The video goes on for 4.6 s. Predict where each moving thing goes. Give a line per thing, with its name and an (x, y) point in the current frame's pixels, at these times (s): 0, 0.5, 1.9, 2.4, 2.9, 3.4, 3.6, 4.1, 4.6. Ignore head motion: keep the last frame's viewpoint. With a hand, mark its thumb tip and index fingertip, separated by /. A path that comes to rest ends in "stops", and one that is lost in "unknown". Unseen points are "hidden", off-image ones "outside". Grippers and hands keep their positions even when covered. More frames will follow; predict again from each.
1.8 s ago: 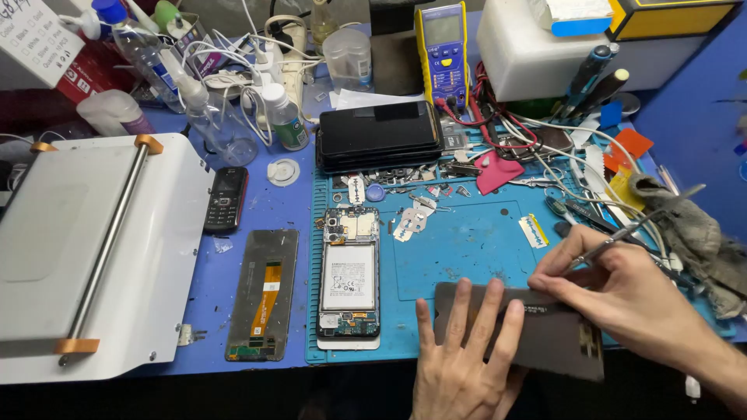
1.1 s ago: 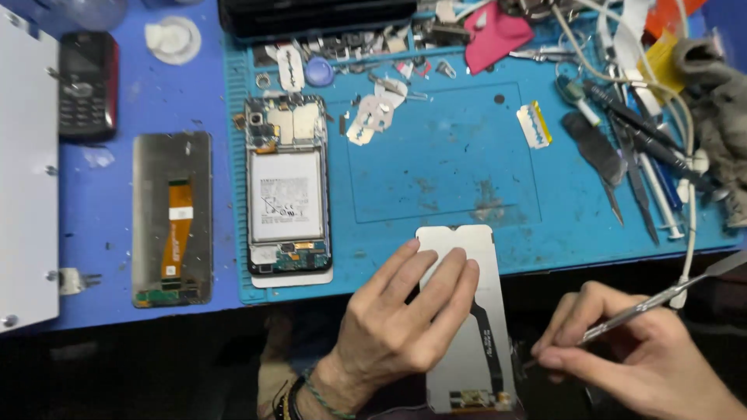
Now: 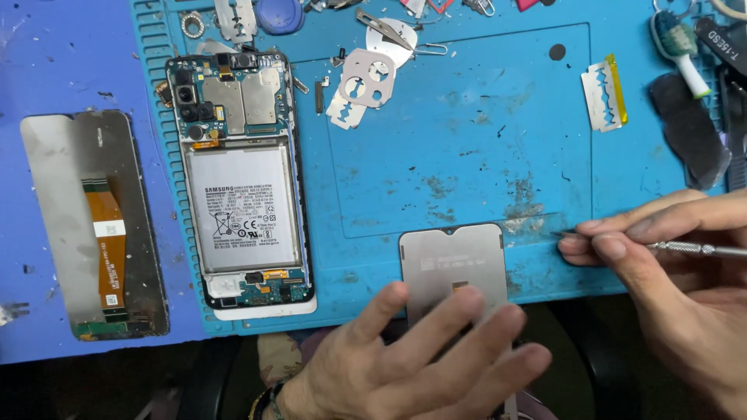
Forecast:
grey phone display panel with black flex cable: (460, 331) (455, 328) (445, 345) (442, 345) (440, 342) (442, 345) stops
metal scalpel: (698, 249) (705, 276) (616, 312) (621, 291) (627, 281) (663, 286) (649, 278) (632, 266) (637, 276)
left hand: (516, 349)/(539, 345) (484, 336)/(508, 322) (466, 345)/(487, 301) (466, 340)/(483, 306) (461, 341)/(481, 300) (465, 339)/(484, 301) stops
right hand: (610, 236)/(643, 220) (619, 266)/(651, 248) (534, 267)/(553, 284) (543, 273)/(560, 255) (539, 246)/(549, 259) (579, 282)/(564, 251) (558, 256)/(544, 246) (533, 241)/(549, 260) (549, 248)/(578, 261)

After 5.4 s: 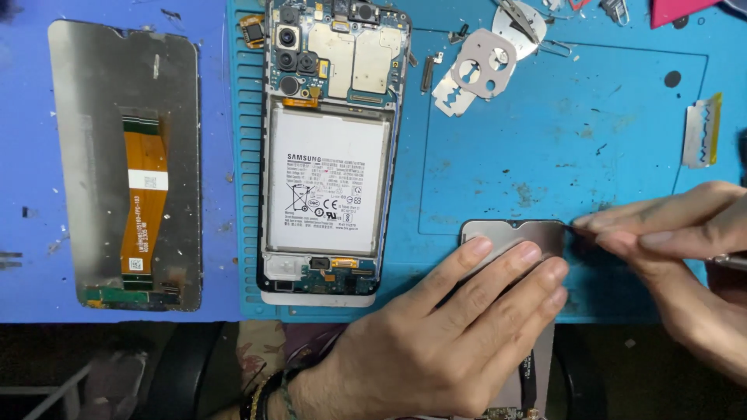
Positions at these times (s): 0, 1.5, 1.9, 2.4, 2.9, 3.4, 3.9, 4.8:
metal scalpel: (712, 257) (718, 253) (714, 241) (710, 238) (711, 240) (715, 245) (722, 248) (719, 250)
right hand: (620, 234)/(612, 252) (601, 233)/(601, 235) (590, 237)/(647, 222) (595, 234)/(635, 232) (584, 241)/(646, 225) (581, 236)/(649, 231) (606, 227)/(639, 248) (585, 232)/(665, 232)

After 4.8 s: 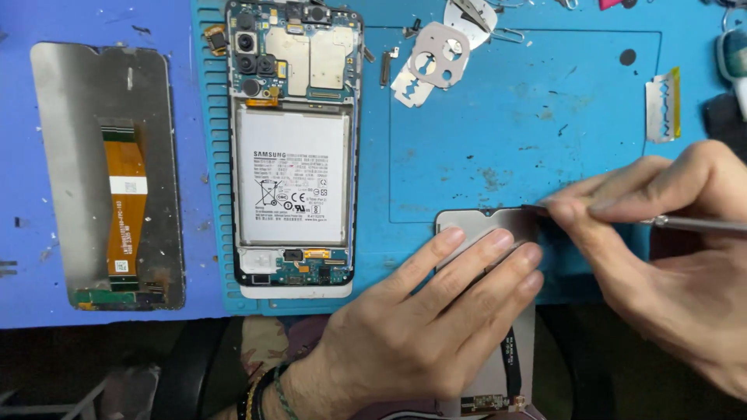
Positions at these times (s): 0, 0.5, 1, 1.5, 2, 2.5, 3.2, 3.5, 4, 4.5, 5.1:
metal scalpel: (679, 222) (676, 230) (681, 234) (686, 256) (690, 269) (679, 250) (679, 244) (678, 247) (688, 257) (701, 262) (674, 284)
right hand: (557, 214)/(628, 208) (555, 221)/(624, 213) (560, 216)/(634, 214) (574, 224)/(649, 241) (578, 230)/(655, 244) (565, 236)/(627, 225) (567, 234)/(625, 226) (567, 235)/(626, 230) (569, 226)/(648, 240) (585, 230)/(663, 234) (569, 236)/(644, 259)

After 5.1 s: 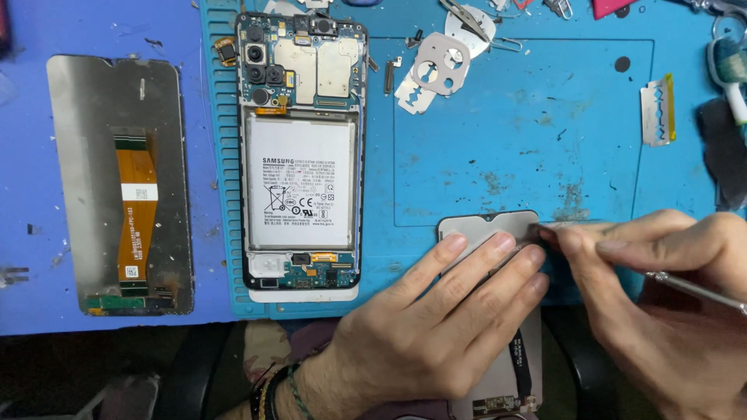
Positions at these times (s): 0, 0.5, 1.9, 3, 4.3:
metal scalpel: (670, 280) (675, 268) (680, 267) (677, 250) (664, 235)
right hand: (568, 236)/(640, 257) (577, 226)/(602, 254) (585, 239)/(601, 252) (570, 239)/(620, 224) (565, 244)/(605, 225)

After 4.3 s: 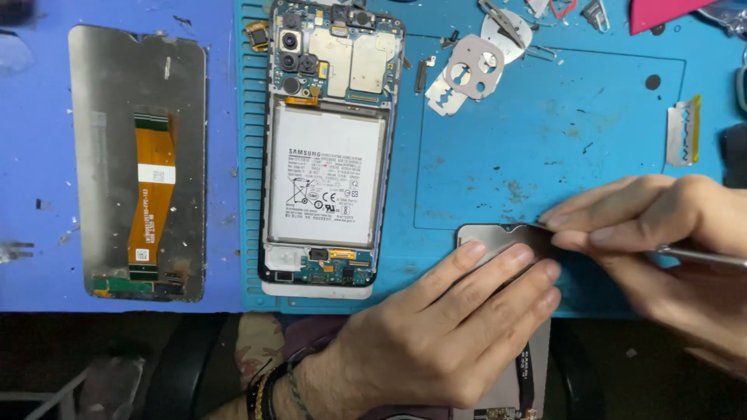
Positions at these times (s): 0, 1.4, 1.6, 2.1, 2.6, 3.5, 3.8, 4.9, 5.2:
grey phone display panel with black flex cable: (503, 328) (498, 330) (498, 334) (499, 339) (498, 338) (499, 344) (491, 339) stops
metal scalpel: (682, 253) (681, 241) (666, 253) (672, 261) (663, 253) (677, 243) (668, 240) (659, 248) (657, 249)
left hand: (525, 315)/(551, 287) (523, 314)/(546, 289) (522, 318)/(546, 290) (524, 323)/(550, 297) (523, 322)/(545, 297) (513, 320)/(508, 327) (512, 321)/(499, 329) (507, 320)/(492, 327) (509, 319)/(492, 329)
right hand: (579, 256)/(624, 240) (590, 254)/(626, 236) (565, 259)/(602, 251) (579, 257)/(619, 254) (568, 254)/(612, 242) (623, 223)/(624, 240) (594, 225)/(589, 244) (594, 227)/(623, 241) (586, 230)/(610, 243)

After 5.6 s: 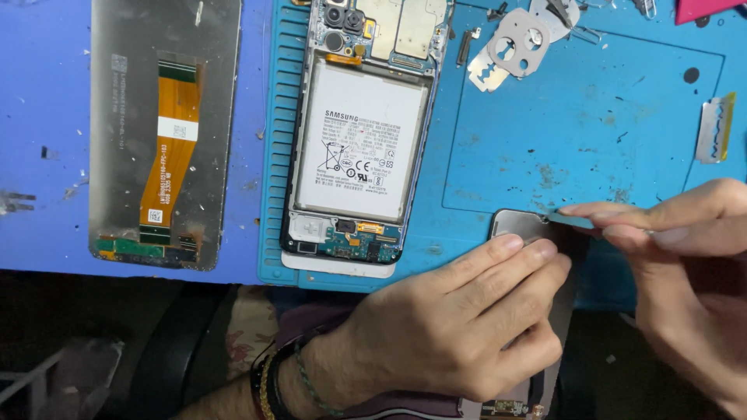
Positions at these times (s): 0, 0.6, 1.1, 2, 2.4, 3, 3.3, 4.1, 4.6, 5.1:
metal scalpel: (693, 237) (700, 232) (697, 238) (697, 233) (695, 233) (700, 236) (708, 237) (714, 244) (693, 251) (691, 248)
right hand: (616, 212)/(617, 236) (625, 223)/(581, 223) (618, 227)/(596, 229) (619, 220)/(581, 222) (622, 222)/(576, 218) (621, 215)/(606, 236) (629, 216)/(655, 222) (641, 219)/(607, 230) (603, 248)/(582, 232) (614, 220)/(638, 234)

